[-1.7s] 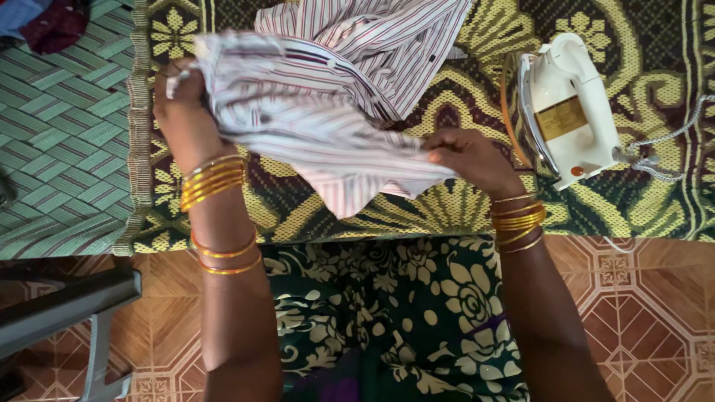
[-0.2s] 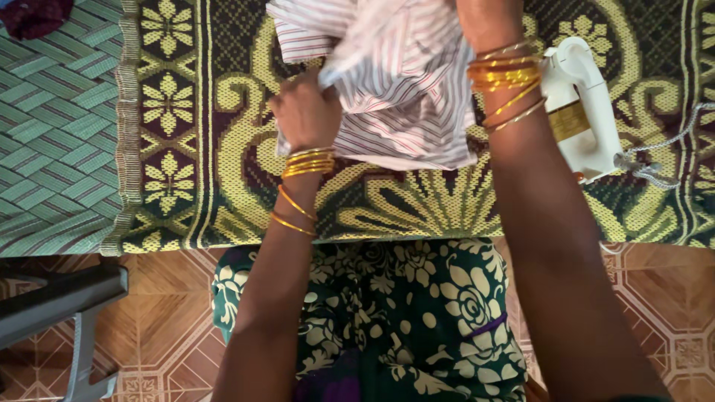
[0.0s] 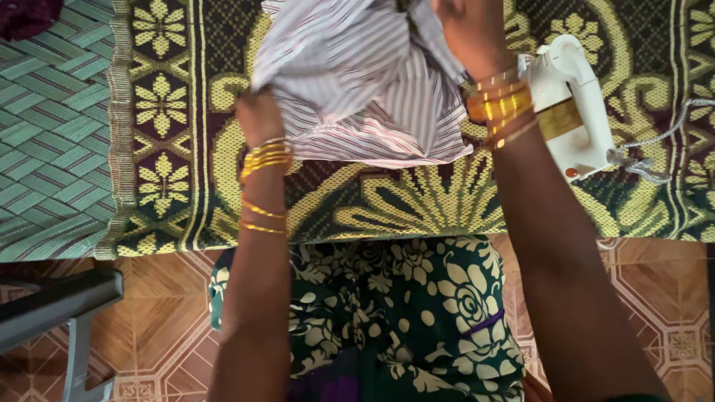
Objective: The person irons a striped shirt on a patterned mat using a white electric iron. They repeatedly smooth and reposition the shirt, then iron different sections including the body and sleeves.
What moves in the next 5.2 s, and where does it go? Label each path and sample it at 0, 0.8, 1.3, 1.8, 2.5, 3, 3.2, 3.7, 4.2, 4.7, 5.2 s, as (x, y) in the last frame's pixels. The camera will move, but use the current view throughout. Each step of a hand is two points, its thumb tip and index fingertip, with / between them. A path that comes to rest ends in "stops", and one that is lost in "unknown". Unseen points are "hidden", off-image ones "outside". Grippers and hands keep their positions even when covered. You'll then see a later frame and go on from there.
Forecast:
white striped shirt: (360, 76) (356, 74) (358, 75) (372, 75) (376, 90) (385, 76) (404, 82) (380, 58) (380, 65) (380, 63) (384, 17)
left hand: (260, 92)/(264, 87) (349, 137)/(362, 124) (354, 165)/(349, 111) (369, 163)/(381, 154) (388, 56)/(376, 15) (365, 61)/(357, 46) (437, 45)/(440, 39) (290, 19)/(271, 12) (412, 139)/(428, 105) (370, 103)/(375, 81) (289, 12)/outside
right hand: (442, 20)/outside (407, 157)/(408, 148) (407, 159)/(409, 131) (451, 99)/(466, 100) (398, 158)/(398, 139) (400, 161)/(399, 145) (410, 154)/(410, 145) (451, 118)/(472, 84) (450, 112)/(456, 97) (418, 99)/(391, 89) (468, 4)/outside

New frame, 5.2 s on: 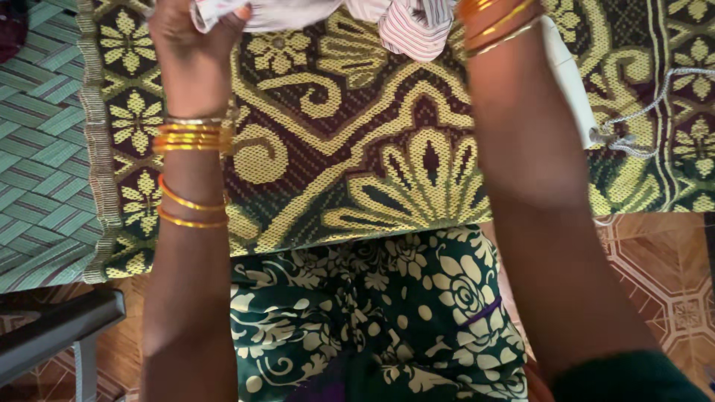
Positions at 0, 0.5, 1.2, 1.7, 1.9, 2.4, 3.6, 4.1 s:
white striped shirt: (352, 9) (361, 88) (360, 80) (348, 88) (352, 96) (356, 107) (359, 111) (358, 113)
left hand: (249, 12)/outside (247, 139)/(268, 140) (350, 151)/(350, 116) (318, 132)/(324, 113) (282, 147)/(301, 123) (237, 187)/(250, 177) (307, 169)/(299, 121) (391, 168)/(402, 143)
right hand: outside (427, 133)/(443, 102) (458, 99)/(460, 96) (419, 115)/(420, 91) (429, 120)/(426, 109) (439, 150)/(438, 126) (461, 135)/(464, 131) (436, 156)/(455, 153)

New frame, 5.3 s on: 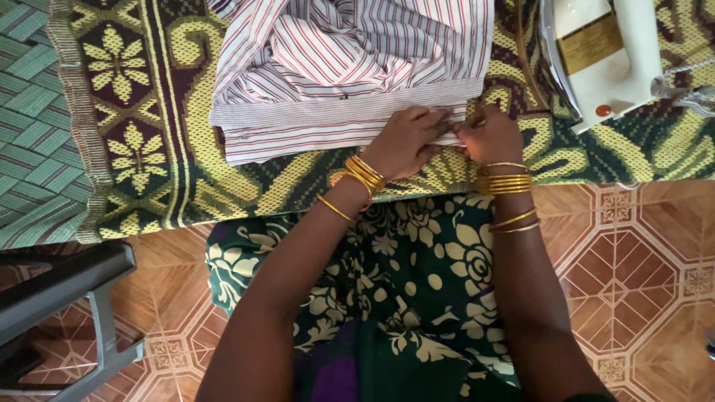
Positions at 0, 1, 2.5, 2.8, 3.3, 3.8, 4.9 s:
white striped shirt: (355, 69) (348, 64) (348, 64) (348, 64) (344, 52) (343, 47) (312, 50)
white electric iron: (594, 47) (588, 47) (403, 94) (390, 98) (379, 90) (374, 96) (375, 97)
left hand: (435, 152)/(451, 124) (422, 155)/(438, 130) (311, 139)/(292, 91) (311, 133)/(308, 94) (299, 100)/(321, 67) (321, 83)/(322, 60) (356, 115)/(353, 63)
right hand: (457, 127)/(472, 125) (615, 35)/(632, 8) (421, 76)/(441, 70) (407, 80)/(420, 69) (399, 75)/(417, 62) (386, 73)/(407, 69) (380, 83)/(406, 68)

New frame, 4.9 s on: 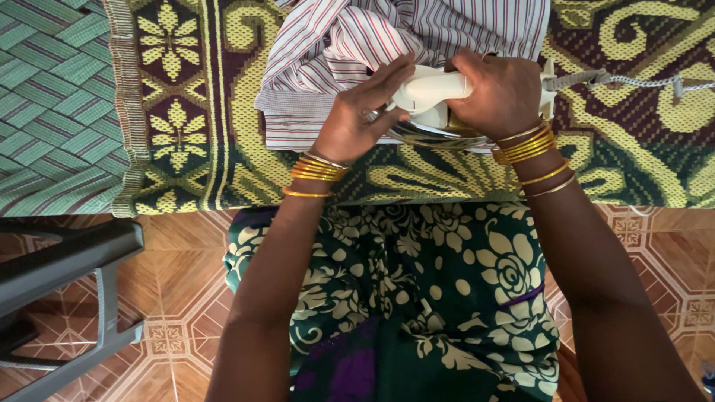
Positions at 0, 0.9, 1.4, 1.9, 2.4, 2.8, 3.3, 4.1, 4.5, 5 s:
white striped shirt: (385, 50) (387, 63) (387, 63) (387, 63) (387, 63) (387, 63) (388, 53) (371, 60) stops
white electric iron: (445, 103) (440, 98) (446, 102) (398, 101) (456, 99) (429, 97) (402, 102) (395, 109) (381, 102) (373, 102)
left hand: (407, 118)/(415, 66) (337, 105)/(349, 81) (315, 93)/(326, 66) (297, 73)/(301, 48) (304, 75)/(310, 52) (319, 87)/(324, 54) (293, 95)/(293, 66) (296, 137)/(287, 84) (290, 135)/(284, 78) (289, 143)/(282, 82)
right hand: (431, 89)/(459, 76) (458, 100)/(456, 72) (459, 103)/(463, 82) (420, 104)/(407, 73) (471, 105)/(465, 76) (445, 92)/(446, 67) (416, 94)/(423, 73) (408, 98)/(411, 81) (400, 93)/(401, 75) (390, 93)/(393, 78)

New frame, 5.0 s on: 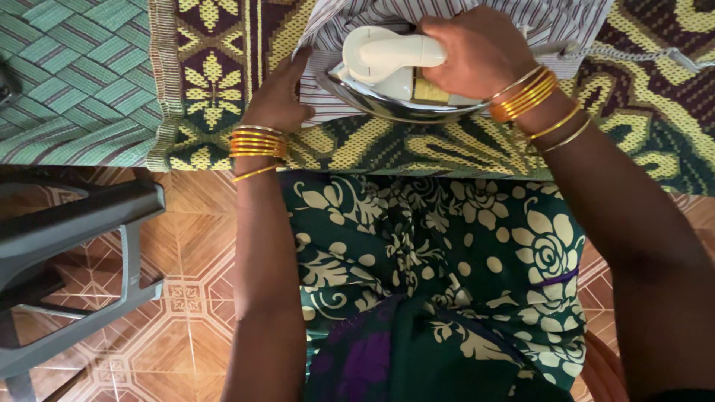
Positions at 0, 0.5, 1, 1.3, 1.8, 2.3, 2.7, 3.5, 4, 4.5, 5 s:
white electric iron: (404, 73) (394, 74) (385, 74) (385, 82) (386, 82) (393, 73) (438, 75) (478, 74) (545, 69) (536, 57) (527, 70)
left hand: (311, 114)/(307, 46) (311, 122)/(307, 51) (301, 125)/(300, 53) (301, 125)/(293, 49) (296, 125)/(288, 54) (300, 124)/(287, 48) (294, 104)/(290, 51) (355, 71)/(372, 38) (383, 91)/(391, 54) (419, 94)/(424, 44) (429, 111)/(410, 38)
right hand: (423, 63)/(428, 47) (413, 62)/(413, 43) (404, 61)/(403, 40) (398, 63)/(401, 48) (401, 68)/(401, 47) (416, 62)/(409, 41) (460, 68)/(451, 40) (504, 76)/(491, 43) (566, 70)/(580, 34) (553, 58)/(562, 14) (543, 67)/(558, 41)

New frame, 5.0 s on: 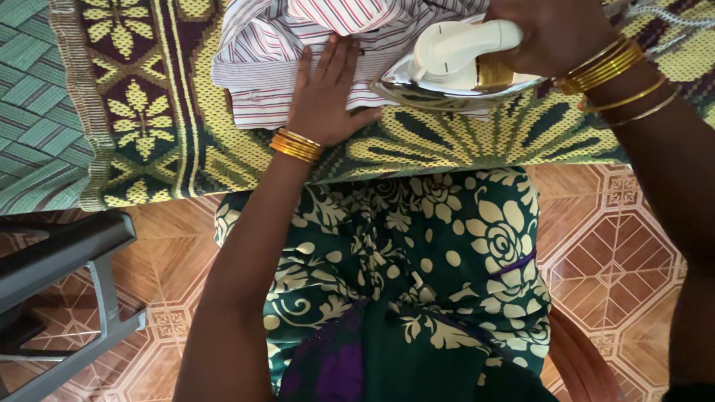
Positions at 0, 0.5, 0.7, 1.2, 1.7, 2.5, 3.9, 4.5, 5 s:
white electric iron: (467, 65) (457, 64) (438, 57) (405, 56) (386, 63) (354, 78) (441, 67) (481, 60) (376, 61)
left hand: (381, 114)/(353, 43) (280, 116)/(281, 58) (235, 98)/(255, 54) (226, 76)/(212, 57) (268, 114)/(245, 71) (259, 123)/(235, 67) (259, 106)/(264, 83) (265, 96)/(259, 91) (259, 94)/(251, 77)
right hand: (482, 60)/(491, 34) (473, 59)/(486, 35) (451, 54)/(469, 30) (432, 47)/(436, 29) (409, 51)/(416, 33) (368, 62)/(370, 44) (464, 64)/(474, 42) (496, 58)/(510, 27) (391, 55)/(386, 24)

